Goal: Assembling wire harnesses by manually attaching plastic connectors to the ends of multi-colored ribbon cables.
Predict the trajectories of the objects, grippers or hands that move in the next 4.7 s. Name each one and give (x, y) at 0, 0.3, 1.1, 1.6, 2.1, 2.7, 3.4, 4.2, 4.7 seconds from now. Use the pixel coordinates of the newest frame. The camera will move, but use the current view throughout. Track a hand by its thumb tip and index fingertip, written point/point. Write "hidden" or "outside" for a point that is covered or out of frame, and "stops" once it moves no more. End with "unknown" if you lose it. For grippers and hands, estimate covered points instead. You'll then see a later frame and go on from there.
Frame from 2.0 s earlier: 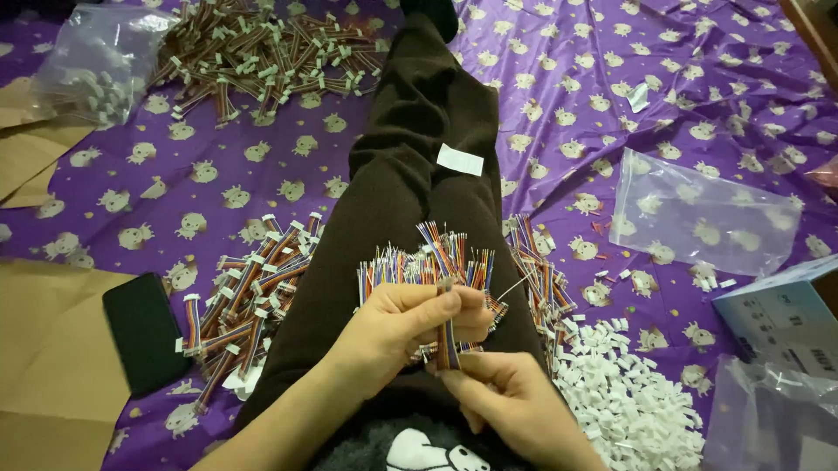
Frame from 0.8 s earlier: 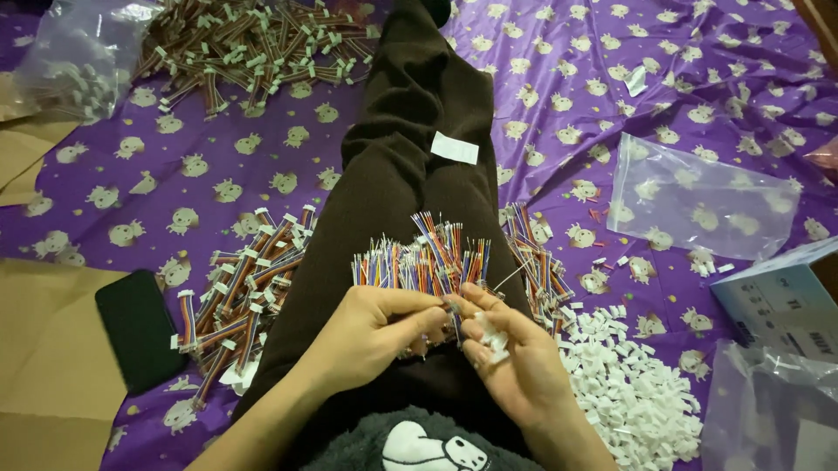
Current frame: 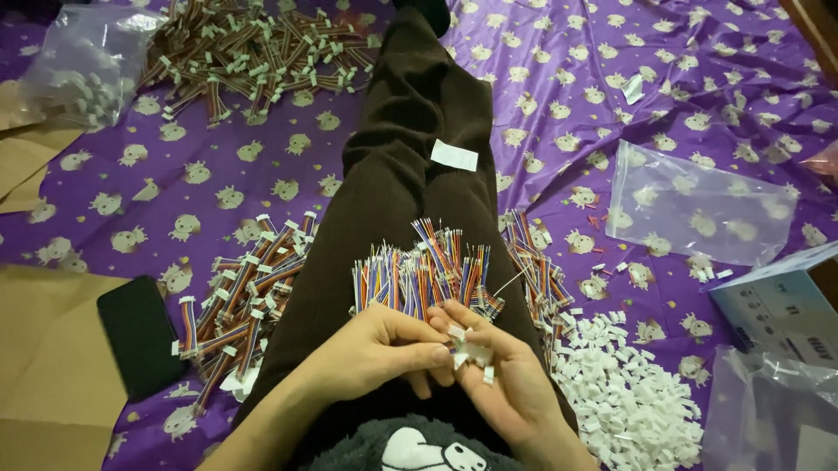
multi-colored ribbon cable: (441, 347) (442, 350) (437, 370) (428, 360) (429, 357) (427, 349) (430, 335) stops
white plastic connector: (457, 334) (452, 340) (442, 348) (447, 359) (445, 354) (442, 347) (445, 331) stops
left hand: (449, 355)/(455, 373) (442, 356)/(453, 372) (438, 376)/(437, 393) (426, 368)/(417, 384) (426, 365)/(412, 382) (427, 357)/(406, 381) (432, 345)/(404, 374) (431, 345)/(415, 366) (432, 338)/(402, 360)
right hand: (465, 337)/(445, 306) (453, 340)/(440, 314) (443, 354)/(426, 342) (451, 360)/(439, 348) (452, 357)/(445, 345) (442, 351)/(440, 345) (447, 339)/(445, 331) stops

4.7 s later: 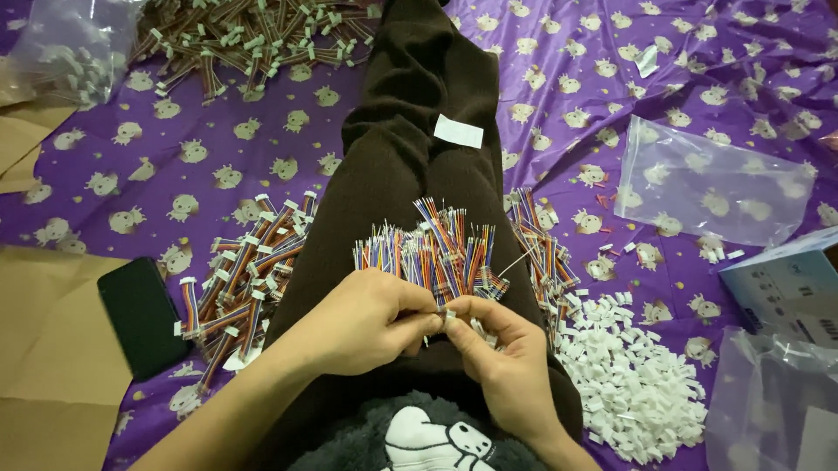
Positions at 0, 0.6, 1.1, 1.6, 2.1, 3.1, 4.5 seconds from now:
multi-colored ribbon cable: hidden hidden (458, 289) (454, 302) (455, 292) (435, 353) (452, 308)
handful of white connectors: (482, 332) hidden hidden hidden hidden hidden (509, 339)
left hand: (436, 322)/(406, 344) (436, 320)/(427, 329) (305, 263)/(302, 243) (461, 312)/(493, 299) (465, 315)/(482, 296) (471, 332)/(471, 359) (442, 312)/(446, 334)
right hand: (449, 323)/(445, 314) (452, 320)/(449, 310) (466, 330)/(487, 325) (481, 325)/(484, 337) (461, 323)/(474, 368) (473, 305)/(454, 310) (489, 311)/(467, 293)

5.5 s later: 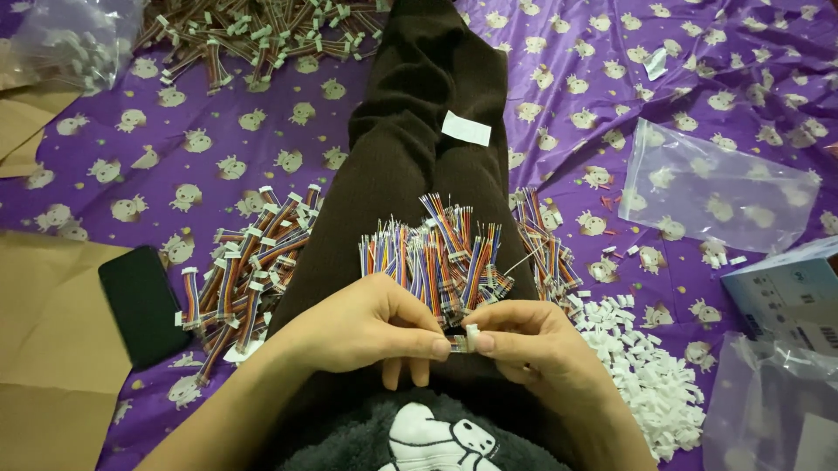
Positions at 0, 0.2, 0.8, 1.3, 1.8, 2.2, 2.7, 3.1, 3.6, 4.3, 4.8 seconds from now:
multi-colored ribbon cable: (452, 344) (451, 340) (450, 338) (448, 338) (446, 335) (444, 333) (445, 322) (444, 319) (440, 325) (445, 316) (443, 314)
white plastic connector: (473, 336) (469, 336) (467, 332) (464, 335) (461, 335) (457, 334) (458, 322) (456, 319) (461, 324) (462, 315) (459, 312)
left hand: (448, 350)/(434, 372) (449, 345)/(437, 365) (448, 348)/(434, 368) (447, 341)/(433, 361) (446, 339)/(425, 364) (439, 341)/(425, 360) (444, 326)/(421, 357) (450, 333)/(428, 357) (439, 306)/(416, 340) (442, 323)/(417, 354) (444, 318)/(411, 340)
right hand: (476, 342)/(466, 327) (474, 343)/(463, 327) (472, 339)/(463, 322) (473, 340)/(464, 325) (467, 338)/(460, 324) (464, 338)/(457, 324) (458, 325)/(454, 316) (458, 325)/(453, 318) (465, 326)/(457, 318) (462, 320)/(457, 312) (459, 319)/(452, 310)

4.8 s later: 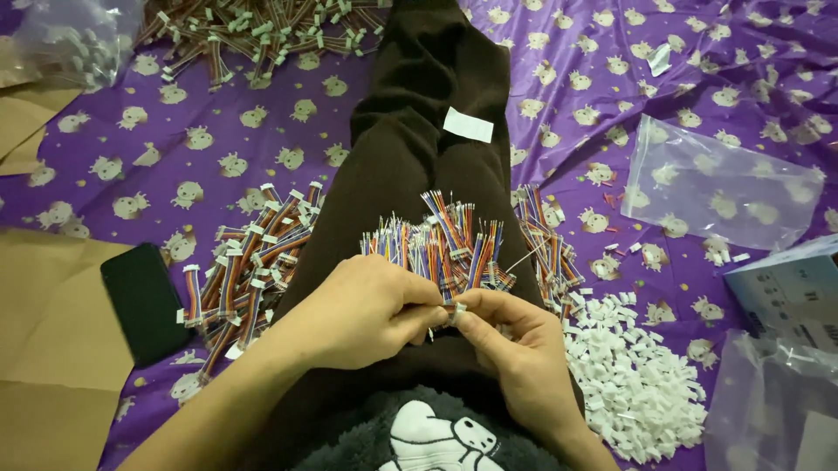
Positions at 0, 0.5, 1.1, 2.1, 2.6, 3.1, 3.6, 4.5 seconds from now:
multi-colored ribbon cable: (483, 258) (483, 258) (483, 258) (470, 285) (461, 289) (452, 275) (449, 271) (441, 328)
left hand: (445, 315)/(412, 337) (446, 309)/(431, 340) (332, 247)/(336, 230) (447, 313)/(449, 314) (468, 303)/(488, 290) (470, 307)/(491, 304) (461, 281)/(485, 289) (467, 309)/(472, 335)
right hand: (460, 317)/(453, 307) (458, 313)/(452, 299) (459, 307)/(489, 313) (475, 297)/(482, 298) (478, 297)/(482, 321) (453, 312)/(444, 357) (442, 314)/(458, 363) (463, 291)/(452, 290)

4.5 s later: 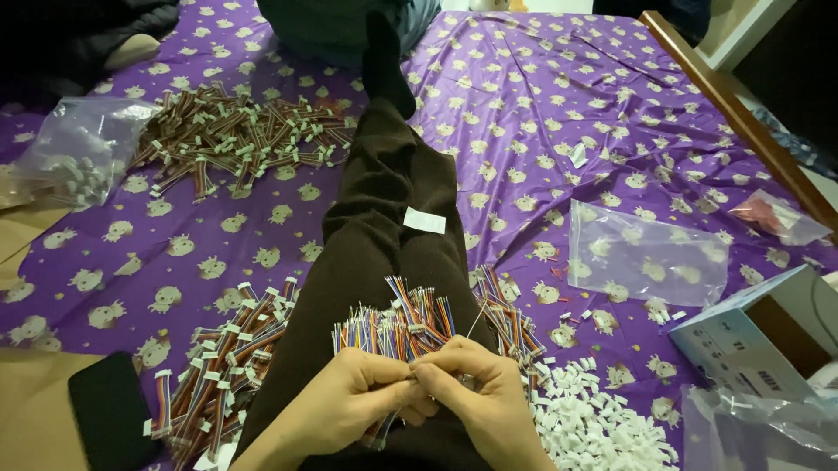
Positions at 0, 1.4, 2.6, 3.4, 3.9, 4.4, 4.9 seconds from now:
multi-colored ribbon cable: (397, 404) (422, 388) (423, 385) (421, 385) (421, 388) (424, 396) (418, 389)
white plastic connector: hidden hidden (435, 373) (425, 374) (419, 379) hidden hidden
handful of white connectors: hidden hidden (456, 394) (449, 397) (453, 407) (456, 417) hidden
left hand: (424, 387)/(431, 411) (429, 379)/(432, 395) (424, 395)/(414, 417) (424, 396)/(421, 420) (424, 398)/(420, 423) (423, 400)/(422, 421) (418, 395)/(428, 408)
right hand: (420, 370)/(411, 370) (442, 355)/(430, 368) (441, 372)/(426, 345) (423, 375)/(420, 355) (422, 391)/(414, 364) (420, 391)/(415, 385) (425, 379)/(412, 374)

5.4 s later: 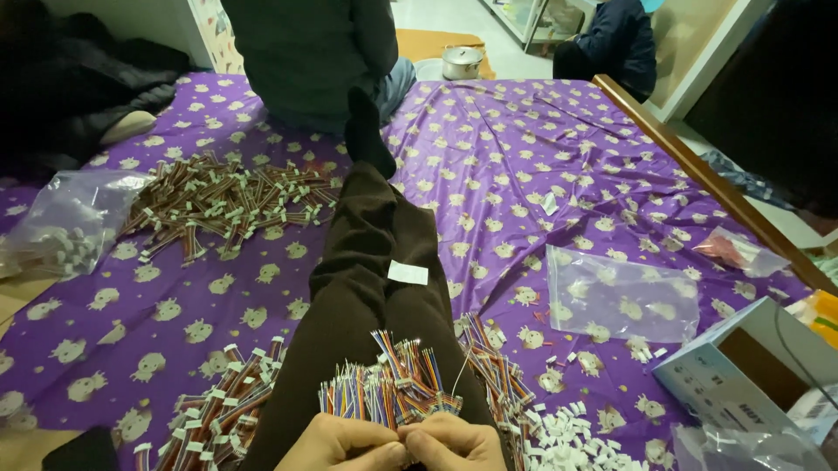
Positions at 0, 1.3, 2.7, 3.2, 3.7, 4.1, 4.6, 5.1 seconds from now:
left hand: (407, 450)/(411, 468) (402, 450)/outside (403, 443)/(401, 465) (408, 443)/outside (402, 452)/(410, 466) (411, 455)/outside (406, 460)/outside (402, 451)/outside
right hand: (408, 436)/(398, 429) (410, 442)/(394, 437) (407, 429)/(399, 428) (407, 428)/(397, 428) (411, 440)/(402, 404) (407, 446)/(393, 429) (406, 450)/(397, 443) (410, 442)/(403, 435)

